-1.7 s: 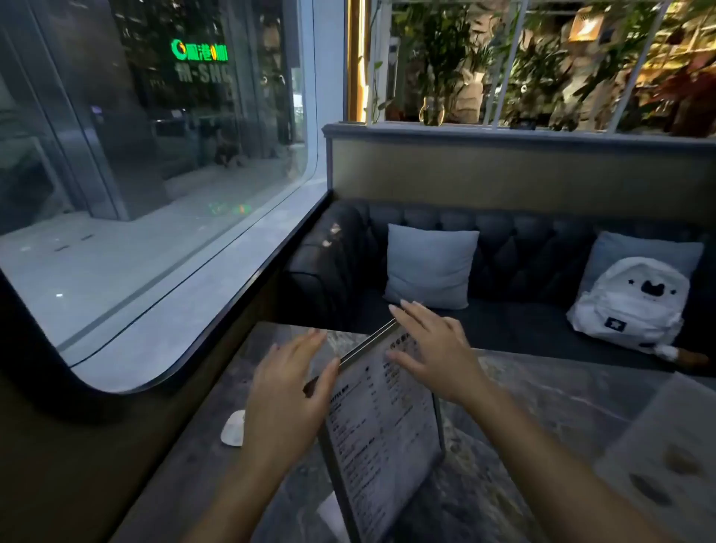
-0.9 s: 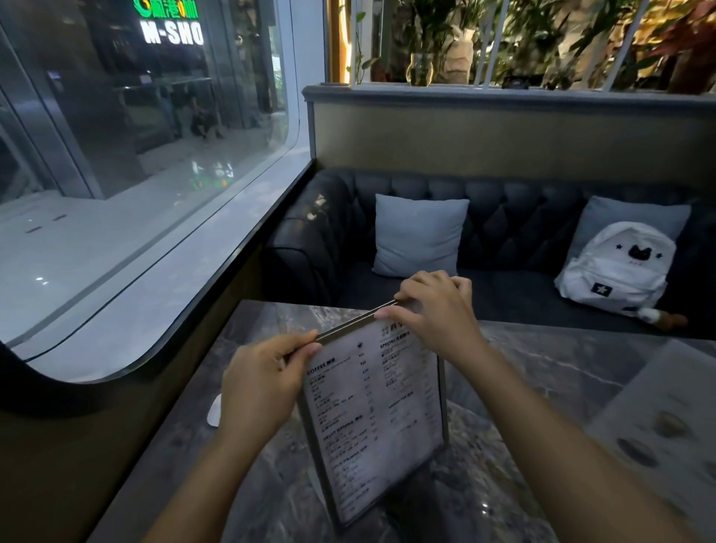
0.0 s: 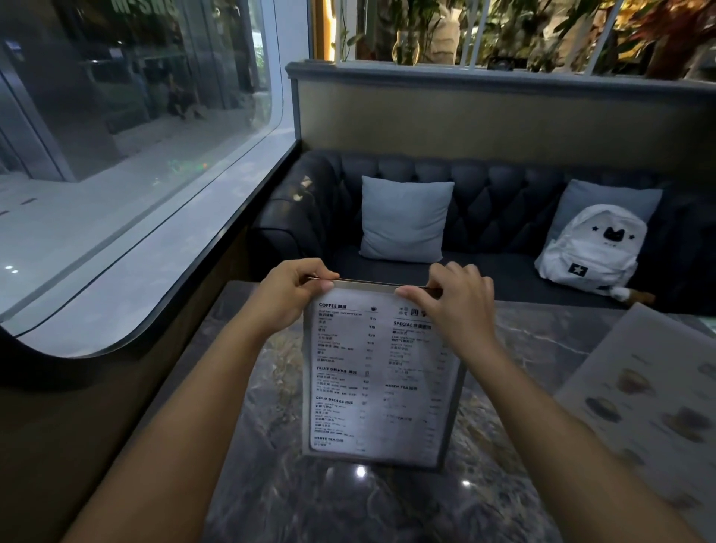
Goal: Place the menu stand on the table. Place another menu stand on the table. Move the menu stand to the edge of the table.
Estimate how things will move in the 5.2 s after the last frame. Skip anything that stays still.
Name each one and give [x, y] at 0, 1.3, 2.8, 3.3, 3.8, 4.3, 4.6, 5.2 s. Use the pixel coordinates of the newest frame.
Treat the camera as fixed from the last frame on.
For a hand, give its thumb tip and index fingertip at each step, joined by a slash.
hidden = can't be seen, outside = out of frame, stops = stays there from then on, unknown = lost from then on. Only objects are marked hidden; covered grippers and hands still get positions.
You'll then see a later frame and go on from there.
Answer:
metal-framed coffee menu stand: [378, 375] [402, 381] [402, 381] [402, 381] [402, 381] [402, 381] [385, 381] [380, 376]
clear acrylic drink picture menu stand: [647, 409] [647, 409] [688, 454] [672, 458] [656, 454] stops
left hand: [332, 284]/[337, 290] [518, 284]/[509, 248] [679, 357]/[705, 357] [688, 369]/[712, 368] [665, 341]/[639, 305] [405, 277]/[392, 256] [332, 276]/[321, 251] [313, 348]/[318, 340]
right hand: [396, 287]/[434, 296] [589, 304]/[621, 276] outside outside [690, 322]/[693, 296] [473, 290]/[479, 265] [448, 295]/[450, 291] [461, 371]/[461, 361]

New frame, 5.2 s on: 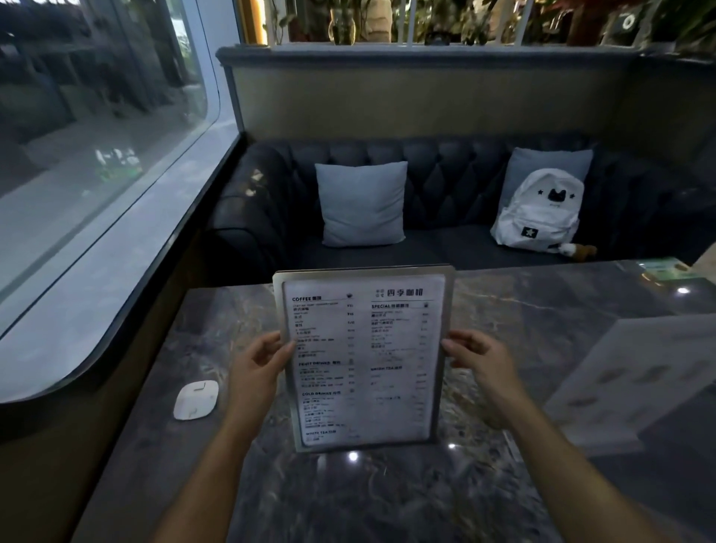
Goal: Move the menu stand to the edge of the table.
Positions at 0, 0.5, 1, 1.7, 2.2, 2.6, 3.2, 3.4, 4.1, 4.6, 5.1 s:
metal-framed coffee menu stand: [365, 360] [365, 360] [313, 375] outside outside outside outside outside outside outside outside
left hand: [293, 344]/[297, 336] [293, 379]/[294, 369] [236, 414]/[230, 419] outside outside outside outside outside outside outside outside
right hand: [442, 343]/[441, 333] [436, 360]/[436, 358] [390, 357]/[387, 354] [212, 447]/[199, 450] [155, 509]/[134, 515] [151, 518]/[135, 522] [152, 524]/[159, 531] [140, 515]/[145, 515] [208, 537]/[203, 538] outside outside

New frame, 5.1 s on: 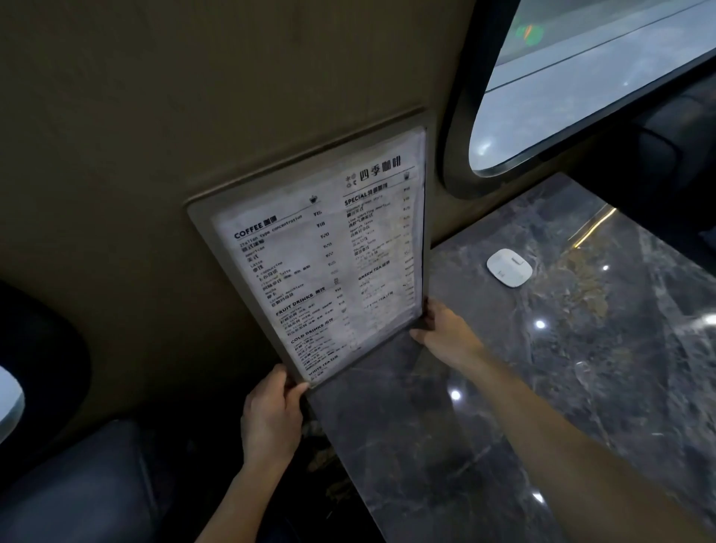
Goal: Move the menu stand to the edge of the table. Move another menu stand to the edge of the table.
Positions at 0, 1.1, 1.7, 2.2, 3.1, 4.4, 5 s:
metal-framed coffee menu stand: [327, 252] [311, 246] stops
clear acrylic drink picture menu stand: hidden outside outside outside outside [527, 230] [488, 220]
left hand: [302, 380]/[299, 378] [509, 417]/[485, 394] outside outside outside [476, 228]/[473, 241] [464, 208]/[454, 227]
right hand: [410, 331]/[412, 299] [574, 436]/[594, 392] outside outside outside [588, 239]/[605, 239] [545, 207]/[555, 207]

